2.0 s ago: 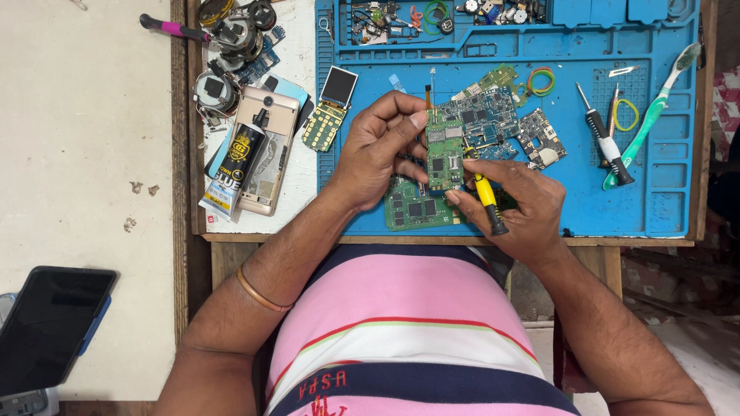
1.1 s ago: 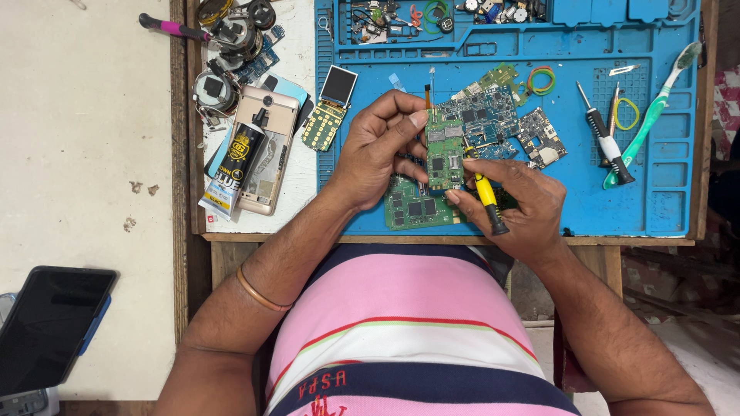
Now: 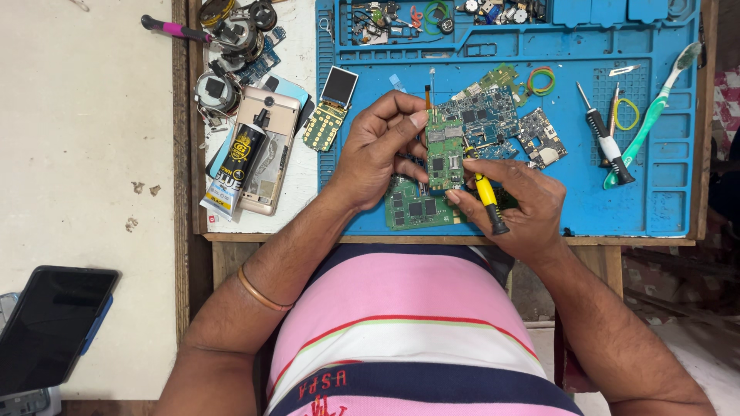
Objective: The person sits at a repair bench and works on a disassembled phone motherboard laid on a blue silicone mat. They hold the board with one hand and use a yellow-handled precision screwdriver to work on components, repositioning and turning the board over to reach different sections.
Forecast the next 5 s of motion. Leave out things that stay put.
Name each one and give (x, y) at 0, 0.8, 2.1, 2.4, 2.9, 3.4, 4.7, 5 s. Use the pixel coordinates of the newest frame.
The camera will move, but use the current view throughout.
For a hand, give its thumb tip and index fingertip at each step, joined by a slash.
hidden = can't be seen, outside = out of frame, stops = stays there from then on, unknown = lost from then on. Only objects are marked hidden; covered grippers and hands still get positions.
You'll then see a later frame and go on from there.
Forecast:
small green phone motherboard: (445, 148) (445, 148) (476, 137) (479, 137) (475, 135) (474, 131) (472, 134) (471, 141)
yellow-handled precision screwdriver: (486, 191) (485, 192) (547, 160) (551, 155) (543, 157) (538, 158) (534, 168) (531, 173)
left hand: (419, 116)/(430, 116) (418, 116)/(429, 118) (429, 136)/(432, 133) (432, 142)/(435, 139) (433, 135)/(432, 141) stops
right hand: (450, 197)/(469, 162) (451, 198)/(469, 163) (518, 149)/(519, 140) (522, 146)/(524, 139) (515, 148)/(514, 138) (506, 153)/(512, 140) (507, 164)/(505, 152) (503, 166)/(502, 162)

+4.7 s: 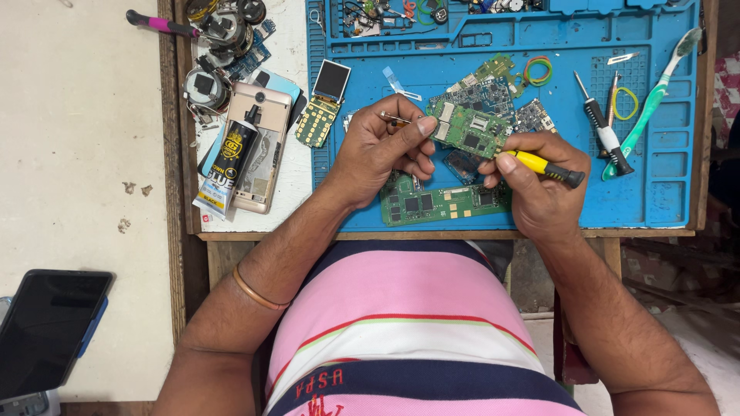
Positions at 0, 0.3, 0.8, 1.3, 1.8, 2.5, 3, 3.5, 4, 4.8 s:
small green phone motherboard: (468, 128) (468, 135) (509, 108) (512, 109) (499, 108) (462, 143) (453, 145) (440, 146) (429, 146) (422, 124)
yellow-handled precision screwdriver: (532, 162) (529, 166) (563, 150) (564, 148) (555, 148) (533, 158) (521, 168) (503, 178) (490, 185) (530, 185)
left hand: (426, 124)/(424, 131) (427, 127)/(423, 134) (413, 134)/(409, 143) outside (409, 211)/(382, 214) (425, 153)/(431, 132) (425, 143)/(419, 121) (420, 138)/(403, 88) (423, 136)/(398, 72) (415, 127)/(398, 78)
right hand: (505, 158)/(503, 146) (500, 160)/(500, 156) (534, 136)/(540, 134) (535, 134)/(539, 139) (531, 134)/(533, 135) (504, 150)/(504, 154) (489, 159)/(486, 165) (469, 173)/(471, 171) (454, 181)/(463, 168) (504, 174)/(500, 163)

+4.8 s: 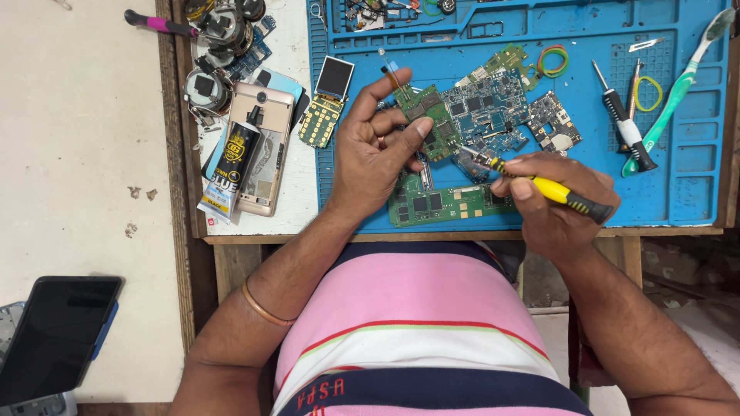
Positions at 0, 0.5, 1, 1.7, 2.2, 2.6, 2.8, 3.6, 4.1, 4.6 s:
small green phone motherboard: (430, 122) (430, 127) (432, 135) (439, 142) (434, 140) (434, 139) (420, 126) (417, 115) stops
yellow-handled precision screwdriver: (545, 187) (547, 174) (549, 160) (555, 163) (561, 165) (536, 181) (505, 197) (499, 191) stops
left hand: (423, 127)/(404, 75) (423, 127)/(417, 96) (429, 131)/(426, 94) (435, 140)/(435, 101) (431, 135)/(429, 98) (430, 132)/(420, 100) (414, 117)/(393, 98) (406, 109)/(386, 88) (406, 107)/(385, 86) (400, 106)/(382, 86)
right hand: (517, 175)/(513, 163) (521, 163)/(512, 164) (523, 154)/(516, 162) (530, 156)/(520, 165) (535, 156)/(526, 164) (509, 172)/(507, 169) (483, 186)/(487, 177) (483, 185)/(483, 167) (477, 187)/(479, 171) (479, 184)/(477, 167)

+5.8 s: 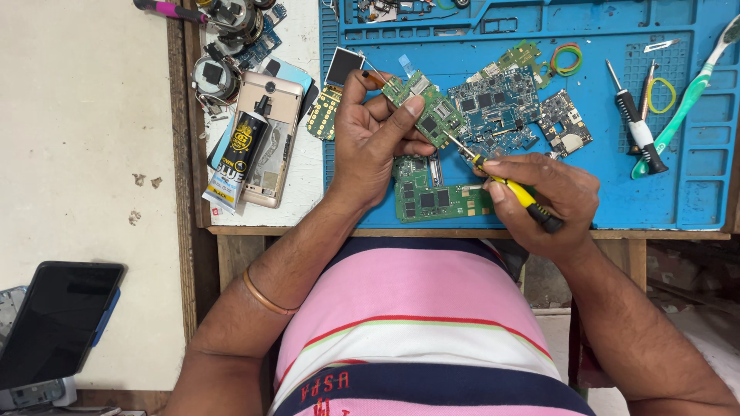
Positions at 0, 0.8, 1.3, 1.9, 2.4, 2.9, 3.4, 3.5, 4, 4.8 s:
small green phone motherboard: (425, 110) (428, 110) (427, 110) (441, 116) stops
yellow-handled precision screwdriver: (512, 188) (510, 190) (508, 197) (516, 198) (513, 203) (508, 202) (516, 202) (522, 197) (534, 193) (526, 196)
left hand: (414, 101)/(393, 82) (419, 106)/(404, 78) (420, 106)/(411, 70) (438, 123)/(420, 60) (437, 122)/(420, 61) (436, 120)/(419, 60) (437, 120)/(418, 57) (435, 119)/(418, 56) (446, 135)/(419, 53) (435, 133)/(421, 54)
right hand: (498, 181)/(495, 163) (495, 181)/(494, 165) (493, 187)/(494, 175) (492, 182)/(497, 171) (489, 185)/(494, 180) (487, 186)/(490, 179) (491, 184)/(494, 177) (498, 182)/(501, 173) (509, 176)/(514, 164) (502, 180)/(505, 169)

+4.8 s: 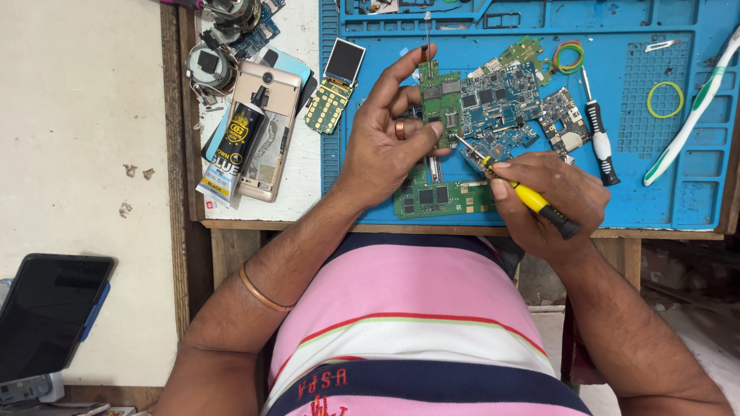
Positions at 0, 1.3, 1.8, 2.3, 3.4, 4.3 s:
small green phone motherboard: (442, 107) (435, 99) (427, 92) stops
yellow-handled precision screwdriver: (524, 193) (517, 194) (503, 201) (455, 239) (468, 242) (479, 240)
left hand: (433, 128)/(421, 48) (426, 107)/(408, 43) (417, 99)/(396, 35) (419, 96)/(398, 33) stops
right hand: (500, 177)/(503, 166) (492, 179)/(495, 172) (473, 192)/(474, 184) (442, 250)/(429, 238) (460, 256)/(440, 248) (464, 255)/(448, 245)

